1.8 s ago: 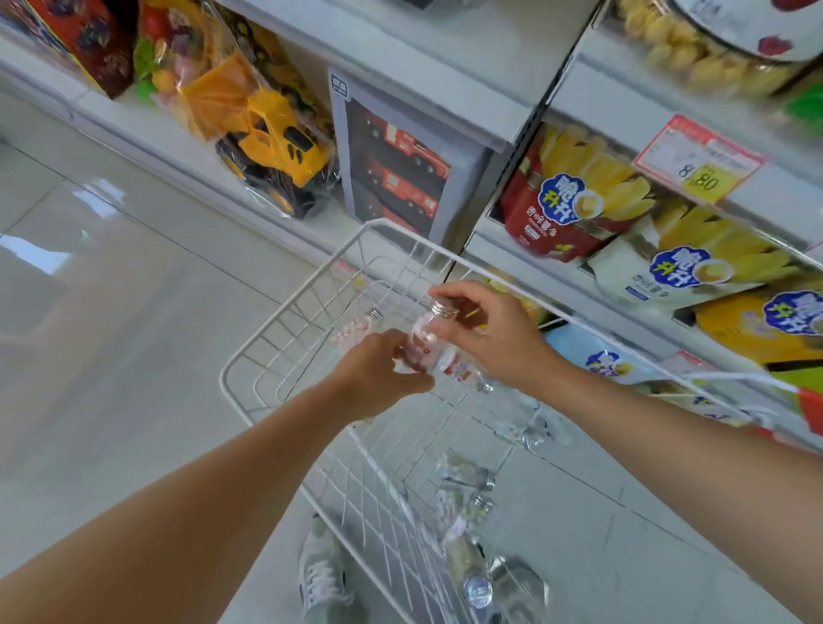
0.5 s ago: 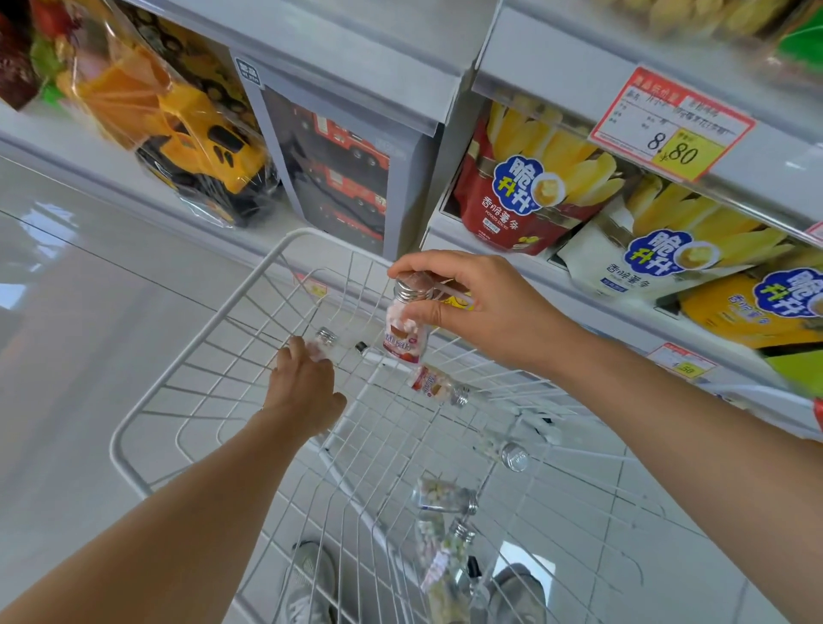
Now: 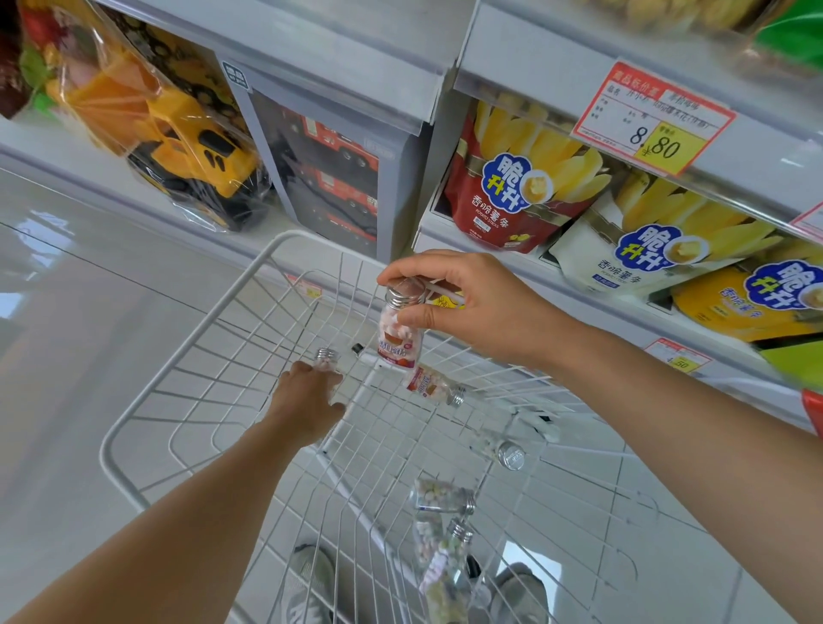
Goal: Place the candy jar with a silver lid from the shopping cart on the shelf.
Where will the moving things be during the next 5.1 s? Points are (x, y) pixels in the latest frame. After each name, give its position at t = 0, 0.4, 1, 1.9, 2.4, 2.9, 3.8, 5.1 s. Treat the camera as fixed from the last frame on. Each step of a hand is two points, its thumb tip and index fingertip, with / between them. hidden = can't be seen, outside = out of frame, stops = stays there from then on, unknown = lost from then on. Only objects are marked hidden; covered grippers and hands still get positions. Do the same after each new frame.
silver-lidded jar of pink candy: (401, 328) (401, 327) (452, 255) hidden hidden hidden hidden hidden
silver-lidded jar of pink candy: (324, 365) (346, 380) (355, 329) hidden hidden hidden hidden hidden
left hand: (341, 402)/(338, 372) (355, 381)/(363, 374) (350, 345)/(353, 273) unknown
right hand: (395, 314)/(381, 279) (396, 314)/(382, 280) (463, 211)/(429, 143) unknown

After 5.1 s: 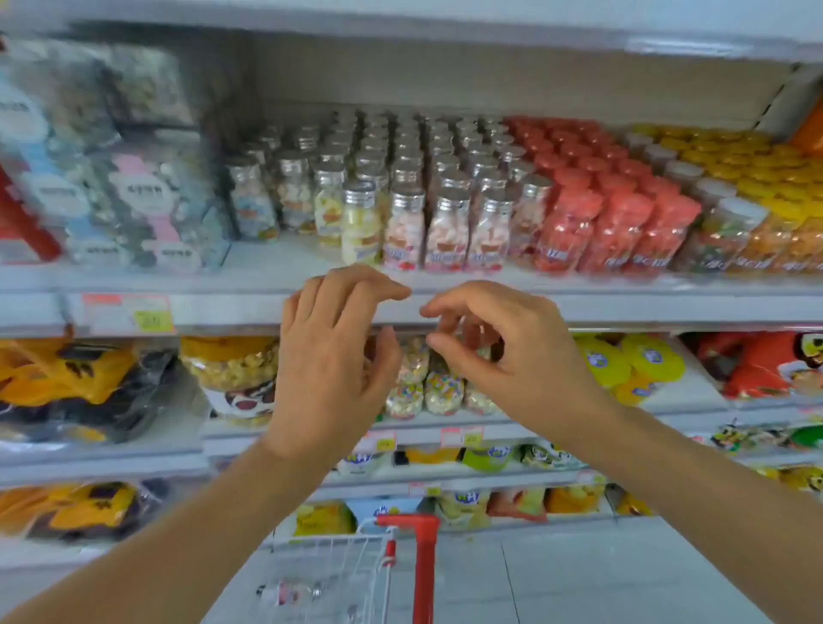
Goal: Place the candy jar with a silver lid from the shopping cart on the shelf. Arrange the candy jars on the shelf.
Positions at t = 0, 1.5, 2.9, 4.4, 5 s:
silver-lidded jar of pink candy: (293, 593) (298, 622) (368, 352) (531, 221) hidden
left hand: (385, 324)/(400, 291) outside/(284, 623) (350, 340)/(351, 307) (433, 301)/(444, 250) outside
right hand: (432, 331)/(424, 312) (287, 581)/(290, 539) (384, 325)/(375, 300) (487, 259)/(477, 246) (321, 566)/(314, 520)

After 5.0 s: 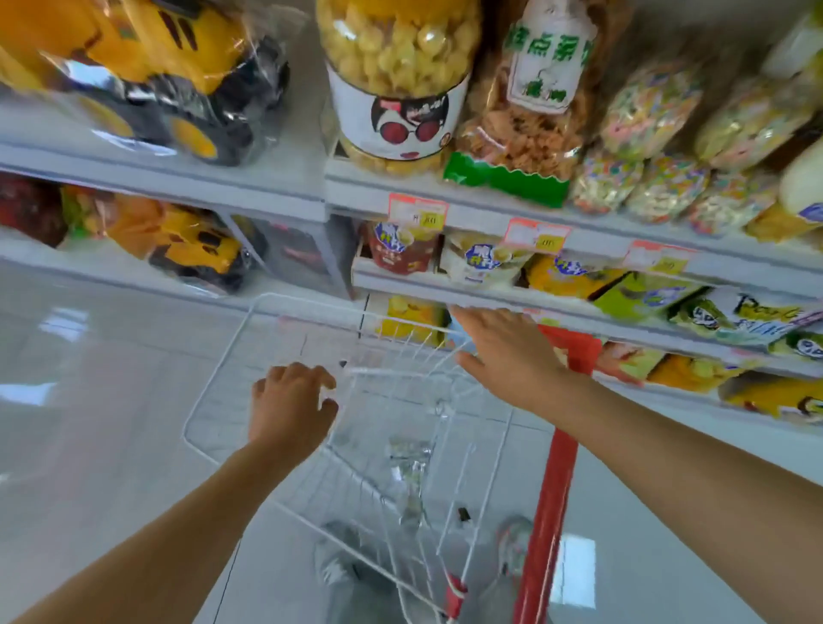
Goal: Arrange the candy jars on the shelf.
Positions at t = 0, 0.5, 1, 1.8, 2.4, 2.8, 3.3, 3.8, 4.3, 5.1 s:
silver-lidded jar of pastel candy: (437, 409) (437, 409) (437, 409) (437, 409) (422, 406) (412, 404) (400, 402) (384, 398) (379, 394) (344, 364)
silver-lidded jar of pastel candy: (409, 452) (409, 452) (409, 452) (409, 452) (409, 452) (409, 452) (409, 452) (426, 455) (416, 441) (406, 380)
white wire shopping cart with red handle: (379, 431) (374, 440) (404, 444) (406, 451) stops
left hand: (332, 390)/(336, 373) (296, 480)/(263, 450) (317, 475)/(308, 490) (378, 432)/(391, 398) (366, 393)/(403, 343) (367, 390)/(405, 346) (383, 415)/(407, 384) (391, 416)/(391, 405) (393, 414)/(390, 404) (400, 359)/(403, 381)
right hand: (453, 346)/(447, 299) (485, 366)/(459, 332) (512, 332)/(474, 318) (475, 442)/(471, 400) (475, 425)/(472, 413) (476, 439)/(475, 414) (424, 414)/(428, 402) (433, 459)/(435, 432) (405, 443)/(419, 426) (419, 385)/(431, 373)

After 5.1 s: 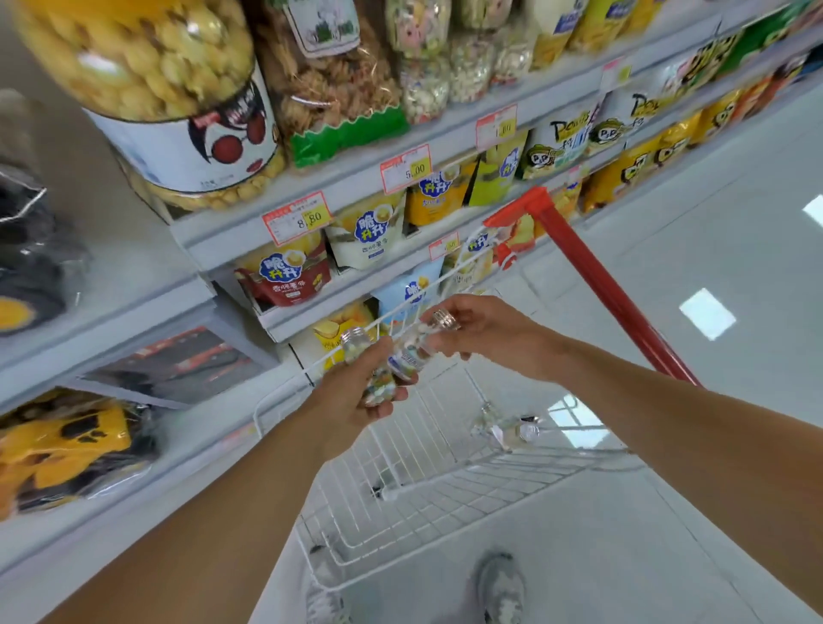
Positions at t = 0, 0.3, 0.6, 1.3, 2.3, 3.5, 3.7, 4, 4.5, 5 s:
silver-lidded jar of pastel candy: (369, 368) (355, 286) (306, 100) hidden outside hidden hidden hidden hidden hidden
silver-lidded jar of pastel candy: (417, 347) (427, 258) (410, 18) hidden outside hidden hidden hidden hidden hidden
silver-lidded jar of yellow candy: hidden hidden hidden hidden hidden hidden hidden hidden (446, 408) (411, 417)
left hand: (392, 340)/(407, 358) (363, 275)/(376, 283) (321, 58)/(292, 82) unknown
right hand: (428, 343)/(425, 329) (438, 235)/(432, 227) outside unknown

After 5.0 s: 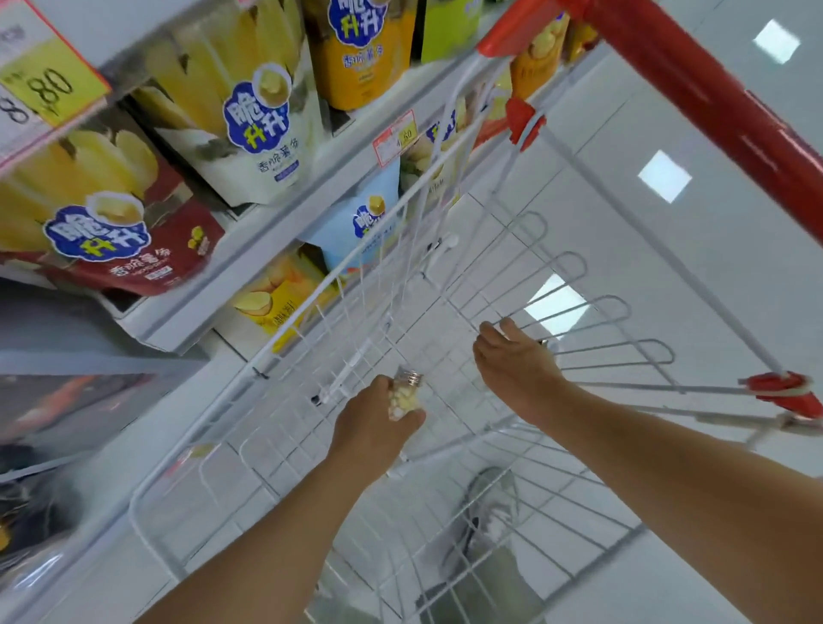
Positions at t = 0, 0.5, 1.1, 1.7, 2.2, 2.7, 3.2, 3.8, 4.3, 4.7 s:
silver-lidded jar of yellow candy: (403, 396) (397, 386) (320, 346) (59, 439) hidden hidden hidden hidden hidden hidden
silver-lidded jar of pastel candy: hidden (471, 369) (400, 296) (158, 176) hidden hidden hidden hidden hidden hidden
left hand: (425, 404)/(402, 392) (422, 392)/(393, 384) (386, 329)/(355, 319) unknown
right hand: (499, 362)/(487, 343) (471, 380)/(454, 349) (395, 232)/(402, 225) unknown

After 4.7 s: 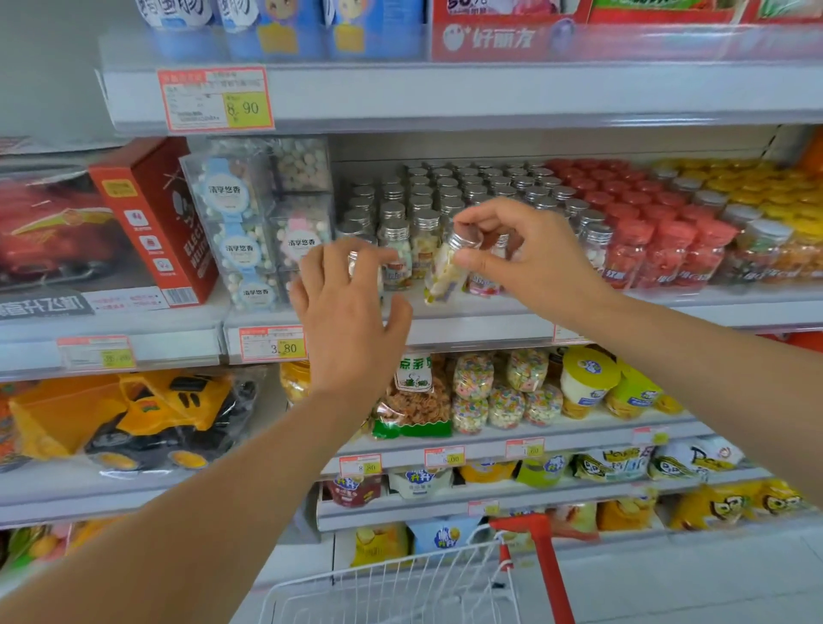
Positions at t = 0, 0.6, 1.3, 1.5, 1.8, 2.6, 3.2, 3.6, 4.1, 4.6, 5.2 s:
silver-lidded jar of yellow candy: (450, 264) (426, 266) (424, 256) (424, 256) (424, 256) hidden hidden hidden hidden hidden hidden
silver-lidded jar of pastel candy: outside outside outside outside outside outside outside outside outside outside (417, 571)
left hand: (397, 289)/(387, 255) (378, 293)/(374, 235) (369, 305)/(367, 248) (374, 367)/(381, 338) (378, 512)/(380, 484) (357, 618)/(381, 550) (351, 616)/(378, 558) (351, 612)/(377, 556) (349, 614)/(376, 557) outside/(374, 561) (411, 608)/(409, 571)
right hand: (456, 257)/(457, 228) (424, 254)/(409, 227) (429, 249)/(417, 215) (437, 333)/(425, 328) (457, 508)/(452, 477) outside/(437, 622) outside outside outside outside/(410, 619) (416, 574)/(429, 544)

